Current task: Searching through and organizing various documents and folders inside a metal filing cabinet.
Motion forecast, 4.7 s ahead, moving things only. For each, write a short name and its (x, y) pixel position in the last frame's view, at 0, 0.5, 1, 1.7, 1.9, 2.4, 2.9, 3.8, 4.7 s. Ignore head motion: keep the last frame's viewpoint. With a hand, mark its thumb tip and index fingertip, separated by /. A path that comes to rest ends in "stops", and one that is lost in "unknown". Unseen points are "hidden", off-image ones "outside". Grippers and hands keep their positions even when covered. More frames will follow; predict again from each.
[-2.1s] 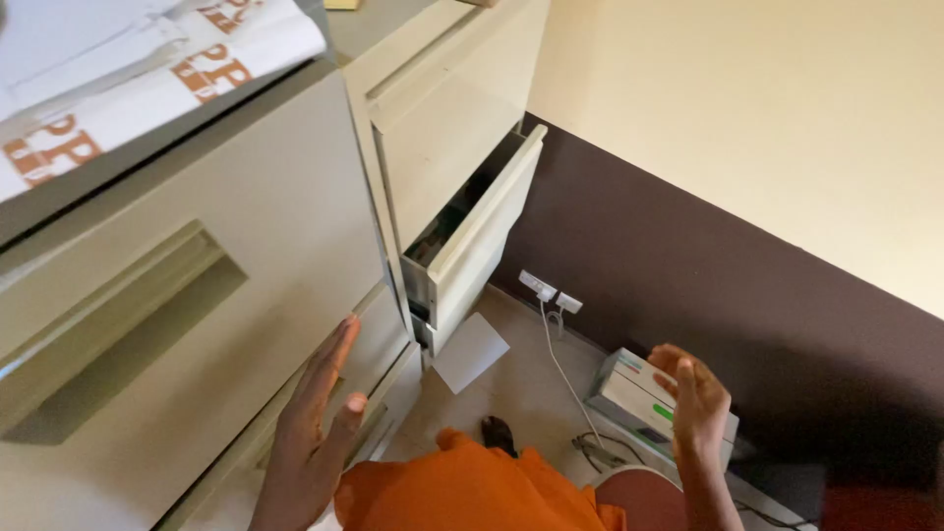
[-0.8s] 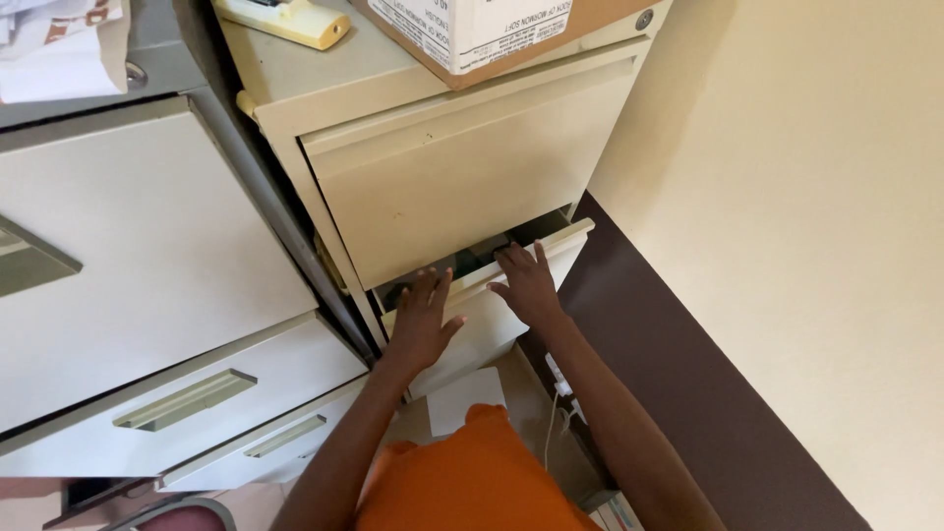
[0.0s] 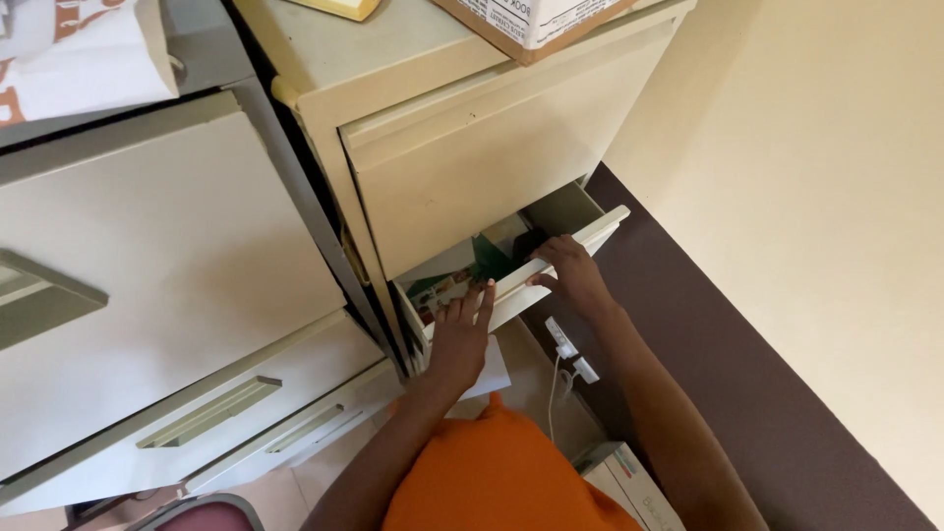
cream metal cabinet drawer: (509, 273) (534, 286) (562, 303) stops
black hole punch: (531, 243) (531, 243) (531, 243) (531, 243) (531, 243) (649, 321) (662, 289) (722, 318) (244, 26)
left hand: (492, 342)/(489, 284) (516, 339)/(501, 337) (525, 365)/(518, 389) (523, 397)/(506, 381) (521, 398)/(502, 383) (525, 396)/(504, 379) (523, 395)/(504, 379) (629, 350)/(551, 285) (221, 237)/(146, 161)
right hand: (526, 284)/(534, 254) (557, 318)/(559, 293) (588, 364)/(587, 331) (548, 282)/(536, 261) (567, 333)/(560, 314) (571, 319)/(571, 317) (567, 257)/(572, 270) (633, 251)/(621, 273) (483, 228)/(469, 59)

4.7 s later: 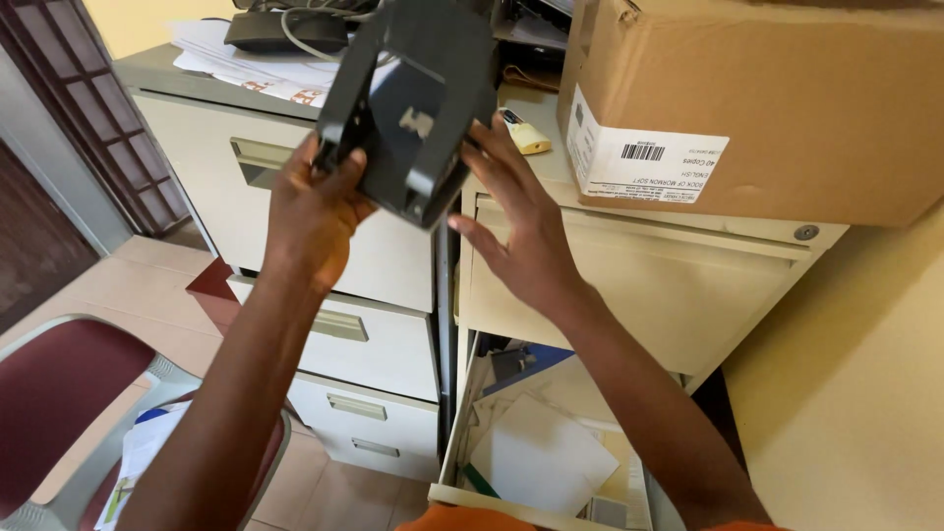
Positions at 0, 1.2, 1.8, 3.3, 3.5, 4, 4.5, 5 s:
black hole punch: (409, 106) (399, 84) stops
stack of papers with green folder: (538, 442) (538, 442) (538, 442) (552, 410) (561, 420) (582, 450) (599, 398) (603, 365)
left hand: (358, 156)/(363, 130) (438, 303)/(445, 277) (492, 433)/(502, 412) (492, 435)/(501, 416) (494, 436)/(502, 419) (495, 437)/(501, 418) (493, 413)/(454, 369) (521, 388)/(507, 362)
right hand: (446, 219)/(462, 141) (528, 333)/(517, 331) (562, 428)/(573, 397) (563, 393)/(548, 371) (573, 428)/(551, 382) (591, 457)/(581, 455) (658, 435)/(668, 429) (649, 407)/(664, 364)

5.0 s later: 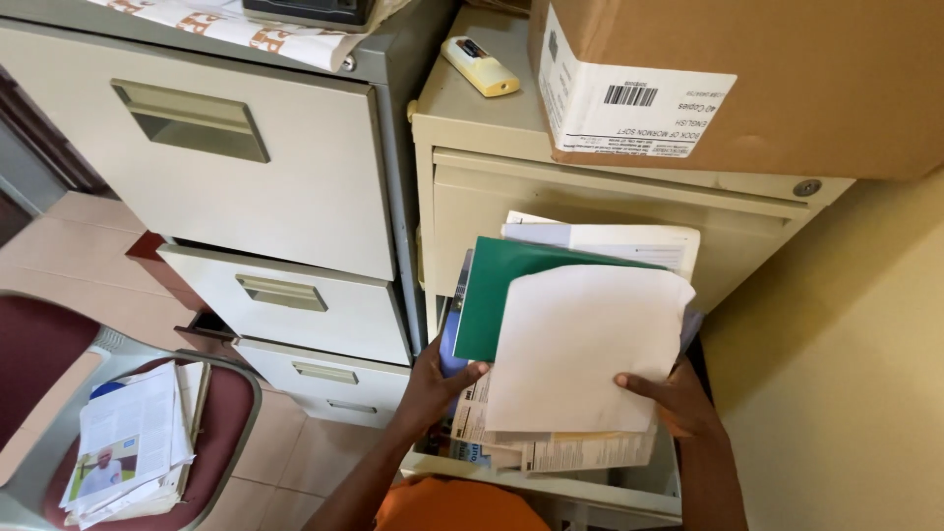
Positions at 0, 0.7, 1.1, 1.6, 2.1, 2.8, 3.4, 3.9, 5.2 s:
stack of papers with green folder: (572, 347) (374, 355) (239, 420) (192, 458) (198, 446) (128, 438) stops
bundle of booklets with colorful cover: (476, 438) (476, 438) (476, 438) (476, 438) (476, 438) (476, 438) (476, 438) (476, 438) (510, 415)
left hand: (486, 367)/(472, 336) (280, 432)/(279, 402) (157, 493)/(165, 485) (114, 518)/(123, 521) (132, 495)/(130, 497) (190, 487)/(172, 497) (416, 376)/(420, 347) (457, 396)/(476, 370) (464, 405)/(475, 374)
right hand: (620, 379)/(637, 330) (420, 337)/(428, 292) (278, 372)/(284, 332) (230, 400)/(228, 388) (235, 392)/(226, 385) (263, 392)/(249, 380) (526, 399)/(518, 381) (531, 385)/(523, 357) (536, 409)/(532, 381)

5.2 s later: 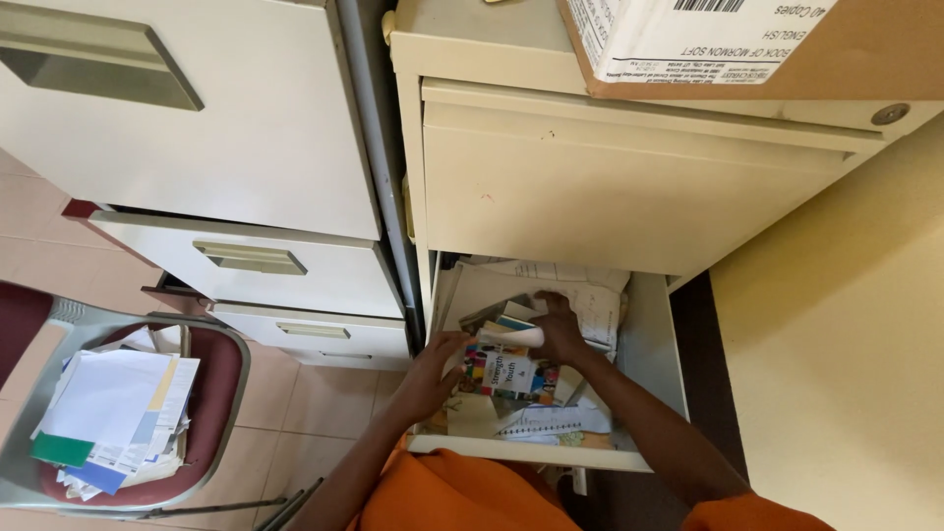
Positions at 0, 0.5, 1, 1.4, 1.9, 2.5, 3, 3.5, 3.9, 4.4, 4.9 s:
bundle of booklets with colorful cover: (509, 369) (503, 379) (529, 332) (499, 328) (400, 340) (340, 368) (349, 361) (345, 352) (333, 358) (285, 376) (250, 408)
sheaf of white papers: (568, 307) (568, 307) (568, 307) (568, 307) (568, 307) (511, 352) (520, 330) (525, 356) (561, 353) (395, 343) (183, 430)
left hand: (463, 369)/(472, 336) (464, 369)/(474, 336) (481, 377)/(448, 310) (458, 354)/(460, 327) (357, 359)/(382, 336) (336, 379)/(376, 325) (327, 384)/(376, 324) (341, 373)/(374, 318) (315, 377)/(357, 320) (262, 379)/(295, 326) (190, 427)/(218, 390)
right hand: (534, 358)/(528, 330) (523, 373)/(517, 348) (554, 345)/(549, 307) (544, 331)/(539, 300) (499, 308)/(483, 282) (540, 335)/(540, 302) (539, 297)/(531, 275) (542, 339)/(528, 321) (596, 333)/(579, 310) (440, 333)/(421, 289) (201, 448)/(161, 413)

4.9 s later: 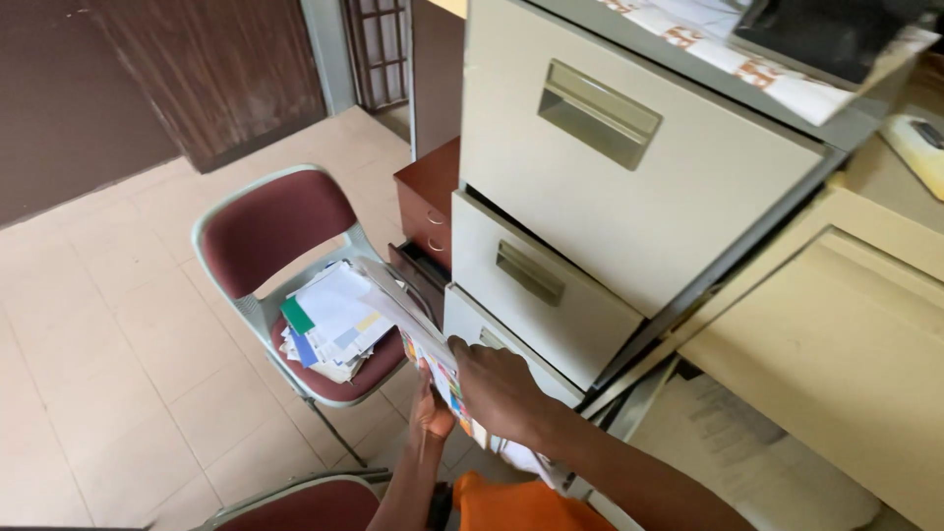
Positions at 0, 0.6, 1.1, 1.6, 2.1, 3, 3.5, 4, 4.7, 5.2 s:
bundle of booklets with colorful cover: (435, 376) (379, 405) (333, 312) (319, 284) stops
sheaf of white papers: (443, 361) (418, 369) (369, 329) (348, 312) stops
stack of printed forms with black folder: (737, 442) (737, 442) (737, 442) (737, 442) (737, 442) (737, 442) outside (778, 514) (748, 521) (739, 489)
left hand: (422, 362)/(445, 349) (352, 388)/(346, 377) (317, 282)/(291, 259) (392, 324)/(391, 317) (606, 389)/(610, 389) (658, 465)/(675, 458) stops
right hand: (472, 383)/(459, 342) (433, 367)/(421, 356) (376, 325)/(384, 313) (466, 362)/(460, 356) (692, 465)/(683, 445) (783, 478)/(819, 472) outside/(806, 500) (790, 508)/(810, 483) (696, 511)/(726, 466) (715, 470)/(727, 453)

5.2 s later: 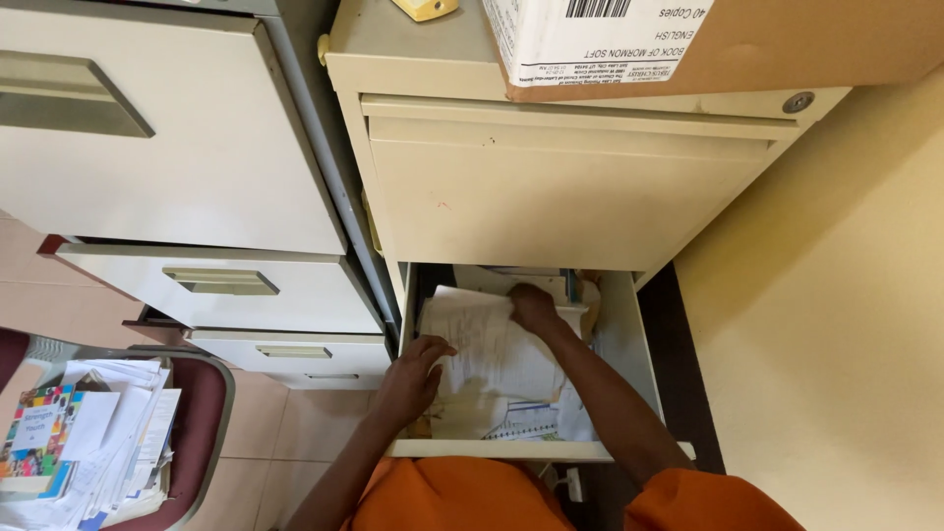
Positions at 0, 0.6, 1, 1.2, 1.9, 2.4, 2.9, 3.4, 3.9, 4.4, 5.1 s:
stack of printed forms with black folder: (490, 347) (499, 368) (497, 369) (495, 368) (495, 373) (504, 361) (489, 311) (272, 330) (26, 415) (46, 450) (47, 444)
left hand: (439, 370)/(452, 351) (439, 367)/(452, 351) (439, 367)/(452, 350) (439, 367)/(452, 351) (439, 367)/(454, 351) (441, 361)/(447, 334) (425, 380)/(400, 320) (234, 391)/(228, 355) outside outside outside
right hand: (513, 316)/(514, 298) (513, 355)/(513, 332) (505, 356)/(503, 321) (502, 360)/(509, 336) (504, 373)/(496, 346) (526, 349)/(523, 325) (545, 326)/(552, 258) (297, 321)/(285, 269) (33, 378)/(34, 357) (77, 417)/(69, 408) (82, 428)/(99, 412)

